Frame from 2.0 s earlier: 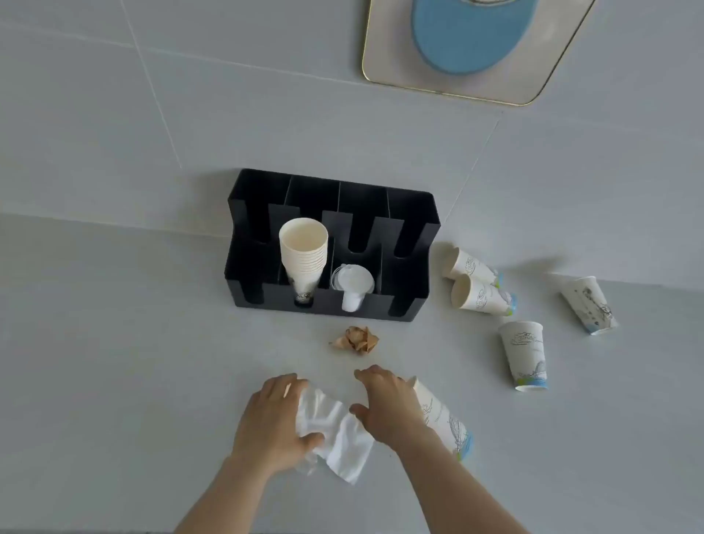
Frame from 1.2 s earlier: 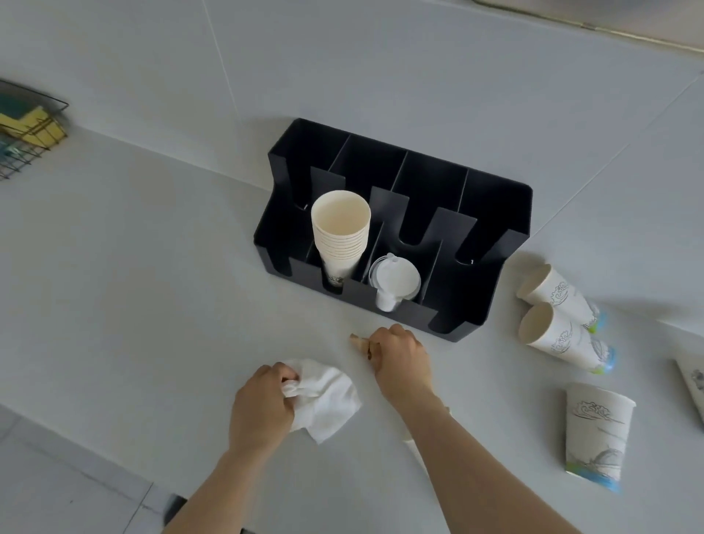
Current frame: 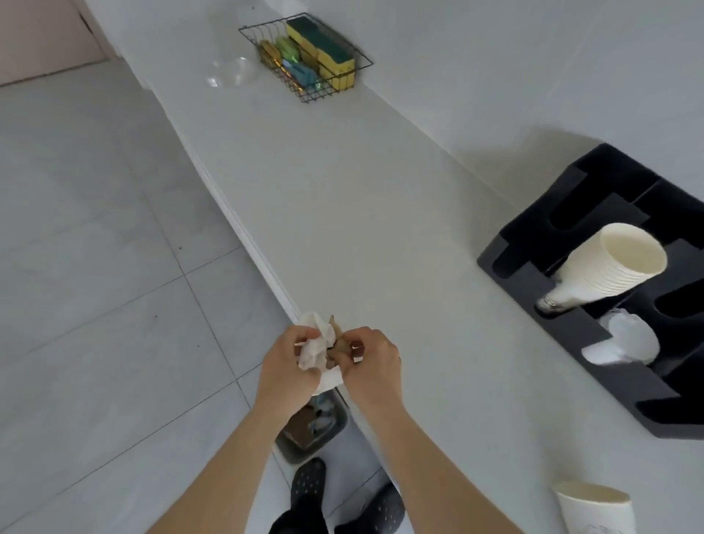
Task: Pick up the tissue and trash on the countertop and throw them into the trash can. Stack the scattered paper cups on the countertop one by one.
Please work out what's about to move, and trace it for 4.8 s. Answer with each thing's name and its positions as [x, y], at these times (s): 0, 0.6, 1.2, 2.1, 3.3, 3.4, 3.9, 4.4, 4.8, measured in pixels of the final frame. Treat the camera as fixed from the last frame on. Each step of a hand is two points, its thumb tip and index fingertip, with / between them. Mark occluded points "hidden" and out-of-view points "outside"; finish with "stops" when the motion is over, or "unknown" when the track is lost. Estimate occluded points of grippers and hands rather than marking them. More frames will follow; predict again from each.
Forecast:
white tissue: [317, 351] [280, 404] [287, 403] [287, 403] hidden hidden hidden hidden hidden
crumpled brown paper: [340, 349] [311, 406] [309, 418] [309, 418] hidden hidden hidden hidden hidden
white printed paper cup: [596, 511] [596, 511] [596, 511] [596, 511] [596, 511] [596, 511] outside outside outside
left hand: [313, 367]/[320, 334] [259, 422]/[275, 389] [274, 416]/[271, 399] [251, 336]/[253, 298] outside/[670, 479] outside/[645, 462] outside/[691, 485] outside outside
right hand: [341, 354]/[338, 349] [296, 399]/[291, 400] [301, 416]/[314, 399] [280, 346]/[297, 319] outside outside outside outside outside

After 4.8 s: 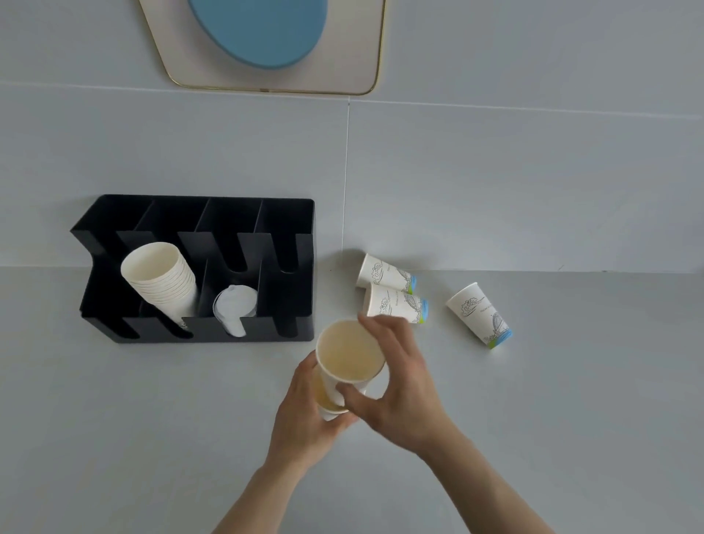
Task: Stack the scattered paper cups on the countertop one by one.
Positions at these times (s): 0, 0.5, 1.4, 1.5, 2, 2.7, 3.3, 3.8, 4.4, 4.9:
white printed paper cup: [332, 403] [330, 384] [328, 372] [329, 372] [327, 380] [327, 369] [330, 353] [329, 355] [321, 375] [328, 367]
white printed paper cup: [349, 361] [333, 365] [328, 358] [328, 359] [326, 372] hidden hidden hidden hidden hidden
white printed paper cup: [395, 305] [395, 305] [376, 325] [375, 315] [337, 325] [329, 360] [332, 347] [333, 347] hidden hidden
white printed paper cup: [385, 274] [385, 274] [385, 274] [385, 274] [385, 274] [385, 274] [370, 281] [362, 276] [330, 346] [333, 344]
left hand: [362, 414]/[326, 352] [349, 393]/[318, 334] [345, 387]/[314, 330] [346, 387]/[315, 330] [347, 388]/[317, 334] [346, 383]/[316, 331] [345, 365]/[316, 320] [348, 367]/[319, 319] [352, 380]/[311, 317] [354, 371]/[320, 316]
right hand: [343, 387]/[362, 316] [332, 385]/[343, 332] [368, 340]/[380, 303] [361, 332]/[382, 287] [326, 344]/[354, 279] [336, 335]/[348, 306] [372, 295]/[382, 266] [356, 291]/[376, 259] [323, 373]/[351, 306] [359, 338]/[376, 301]

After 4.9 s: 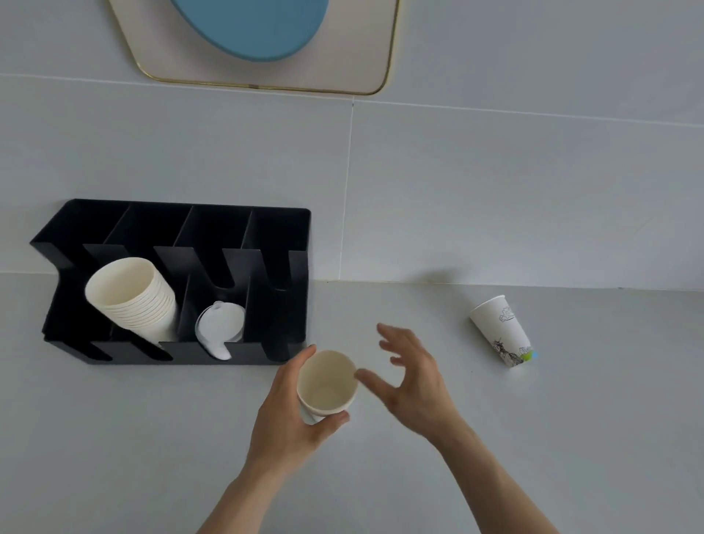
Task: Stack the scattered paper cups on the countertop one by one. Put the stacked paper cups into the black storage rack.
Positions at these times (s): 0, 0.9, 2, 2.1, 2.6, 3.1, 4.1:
white printed paper cup: [320, 407] [332, 391] [334, 404] [337, 406] [337, 408] [328, 402] [40, 280]
white printed paper cup: [327, 383] [339, 373] hidden hidden hidden hidden hidden
white printed paper cup: [502, 331] [459, 334] [338, 375] [338, 377] [338, 376] [327, 363] [66, 213]
left hand: [350, 415]/[313, 348] [359, 411]/[326, 344] [352, 410]/[315, 342] [325, 379]/[308, 349] [309, 374]/[314, 381] [296, 355]/[302, 364] [30, 193]/[48, 208]
right hand: [356, 375]/[377, 329] [447, 346]/[476, 327] [349, 391]/[368, 346] [362, 372]/[370, 346] [366, 372]/[359, 365] [355, 356]/[358, 351] [115, 192]/[131, 209]

